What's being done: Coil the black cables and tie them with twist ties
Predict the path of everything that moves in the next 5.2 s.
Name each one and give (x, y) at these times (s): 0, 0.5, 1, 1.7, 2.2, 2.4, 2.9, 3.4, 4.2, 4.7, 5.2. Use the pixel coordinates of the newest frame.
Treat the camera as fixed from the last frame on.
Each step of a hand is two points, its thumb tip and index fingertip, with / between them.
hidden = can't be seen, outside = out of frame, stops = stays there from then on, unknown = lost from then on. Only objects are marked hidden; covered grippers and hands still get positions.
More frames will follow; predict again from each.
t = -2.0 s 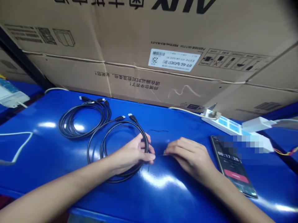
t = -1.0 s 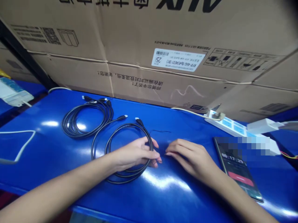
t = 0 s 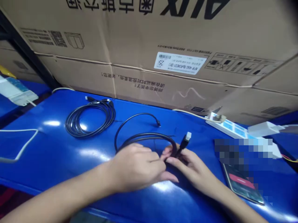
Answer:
black coiled cable: (147, 141) (147, 150) (152, 149) (160, 137) (158, 134) (161, 132) (157, 137) (157, 136) (162, 135) (119, 175) (119, 166)
black twist tie: (164, 142) (165, 135) (165, 135) (165, 135) (165, 135) (165, 135) (165, 135) (165, 135) (165, 135) (165, 135) (162, 137)
left hand: (171, 176)/(163, 174) (144, 112)/(148, 128) (139, 112)/(148, 117) (140, 120)/(141, 107) (132, 115)/(139, 122) (133, 113)/(143, 108) (134, 115)/(138, 112) (135, 115)/(139, 112) (139, 118)/(145, 114) unknown
right hand: (167, 157)/(162, 155) (166, 156)/(161, 151) (184, 145)/(169, 129) (189, 154)/(170, 134) (188, 143)/(181, 122) (191, 146)/(184, 127) (184, 148)/(189, 149) (183, 142)/(185, 141) (183, 141)/(175, 129) (145, 172)/(142, 144) (173, 136)/(170, 137)

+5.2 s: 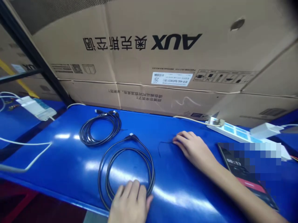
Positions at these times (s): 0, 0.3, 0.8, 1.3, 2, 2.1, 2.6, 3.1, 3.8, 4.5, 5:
black coiled cable: (127, 172) (127, 166) (129, 164) (129, 165) (137, 164) (139, 168) (143, 166) (138, 158) (141, 161) (141, 164) (141, 164)
black twist tie: (165, 143) (164, 144) (180, 137) (166, 157) (164, 177) (165, 180) (170, 167) (164, 158) (167, 161) (168, 165) (169, 167)
left hand: (142, 190)/(143, 193) (151, 183)/(148, 183) (147, 181)/(145, 180) (150, 183)/(148, 183) (152, 182)/(153, 166) (154, 172)/(161, 167) (168, 167)/(175, 161) (164, 155)/(164, 157) (167, 168)/(167, 165) (164, 168)/(175, 164) (167, 177)/(164, 170)
right hand: (175, 141)/(173, 143) (184, 142)/(170, 137) (189, 138)/(180, 136) (171, 157)/(165, 158) (158, 175)/(157, 180) (158, 176)/(158, 182) (161, 172)/(160, 178) (163, 163)/(160, 154) (163, 160)/(162, 164) (161, 164)/(158, 173) (162, 167)/(166, 171)

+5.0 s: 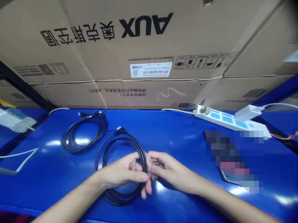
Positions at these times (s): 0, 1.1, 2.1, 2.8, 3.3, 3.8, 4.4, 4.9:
black coiled cable: (122, 167) (116, 163) (116, 165) (118, 166) (116, 166) (117, 167) (117, 167) (118, 172)
black twist tie: (148, 168) (145, 156) (145, 157) (146, 158) (144, 160) (145, 166) (145, 166) (146, 168)
left hand: (147, 178)/(147, 169) (147, 156)/(143, 149) (146, 158)/(141, 148) (150, 166)/(146, 155) (147, 160)/(143, 150) (147, 166)/(145, 152) (147, 164)/(145, 152) (149, 176)/(147, 161)
right hand: (144, 167)/(148, 171) (147, 161)/(144, 149) (146, 154)/(144, 156) (144, 158)/(148, 165) (146, 162)/(144, 164) (146, 176)/(145, 174) (148, 172)/(147, 169) (152, 173)/(149, 170)

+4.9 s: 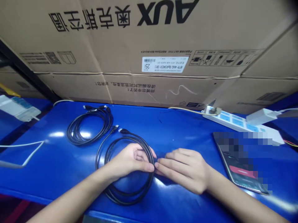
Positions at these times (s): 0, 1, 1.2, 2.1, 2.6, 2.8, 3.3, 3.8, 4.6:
black twist tie: (155, 166) (154, 157) (154, 157) (153, 160) (155, 160) (155, 164) (153, 159) (156, 162) (155, 163)
left hand: (158, 174)/(155, 158) (159, 165)/(155, 149) (159, 166)/(155, 149) (157, 163)/(151, 150) (158, 164)/(152, 150) (159, 168)/(153, 152) (157, 163)/(151, 149) (162, 172)/(154, 154) (160, 169)/(154, 153)
right hand: (162, 172)/(158, 168) (153, 157)/(150, 158) (153, 157)/(149, 156) (155, 157)/(153, 164) (154, 167)/(153, 159) (160, 169)/(155, 168) (159, 149)/(160, 158) (155, 163)/(158, 172) (169, 171)/(154, 169)

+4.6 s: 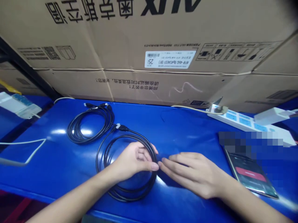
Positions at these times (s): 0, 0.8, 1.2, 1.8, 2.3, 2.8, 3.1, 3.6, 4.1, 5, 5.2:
black coiled cable: (127, 165) (127, 166) (127, 165) (130, 164) (121, 171) (98, 174) (103, 175) (113, 167) (119, 165) (128, 154) (127, 153)
black twist tie: (158, 163) (158, 163) (157, 164) (157, 166) hidden hidden hidden (107, 148) hidden hidden (103, 157)
black twist tie: hidden hidden hidden (157, 116) (142, 155) (122, 159) (123, 164) (127, 176) (146, 162) (161, 151) (161, 151)
left hand: (163, 170)/(157, 153) (162, 170)/(157, 152) (163, 165)/(152, 158) (111, 158)/(104, 155) (97, 153)/(104, 144) (103, 191)/(94, 202) (108, 194)/(107, 199) (123, 186)/(116, 170) (136, 153)/(151, 145) (158, 149)/(154, 153) (158, 149)/(152, 153)
right hand: (174, 173)/(157, 170) (159, 168)/(156, 164) (166, 143)/(163, 147) (157, 116)/(157, 118) (153, 158)/(143, 158) (118, 161)/(114, 167) (114, 164)/(113, 170) (120, 176)/(125, 181) (145, 160)/(153, 153) (156, 150)/(163, 143) (159, 148)/(161, 141)

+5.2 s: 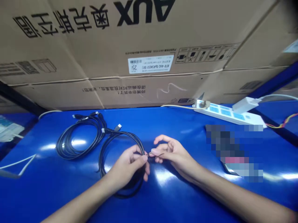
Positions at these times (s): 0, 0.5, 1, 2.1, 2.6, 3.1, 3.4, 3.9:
black twist tie: (99, 170) (96, 167) (98, 165) (96, 164) (98, 164) (99, 163) (99, 163) (99, 161)
black twist tie: (156, 155) (147, 155) (150, 161) (149, 162) (148, 159) (146, 162) (148, 166) (148, 162)
left hand: (152, 154)/(147, 158) (150, 156)/(146, 160) (149, 158)/(145, 163) (151, 163)/(147, 165) (149, 159)/(146, 160) (148, 159)/(146, 160) (150, 160)/(145, 162) (150, 161)/(148, 157)
right hand: (152, 153)/(155, 144) (149, 154)/(150, 150) (150, 161)/(147, 158) (148, 165)/(148, 162) (149, 161)/(146, 160) (149, 165)/(147, 166) (146, 173)/(149, 165) (149, 165)/(151, 166)

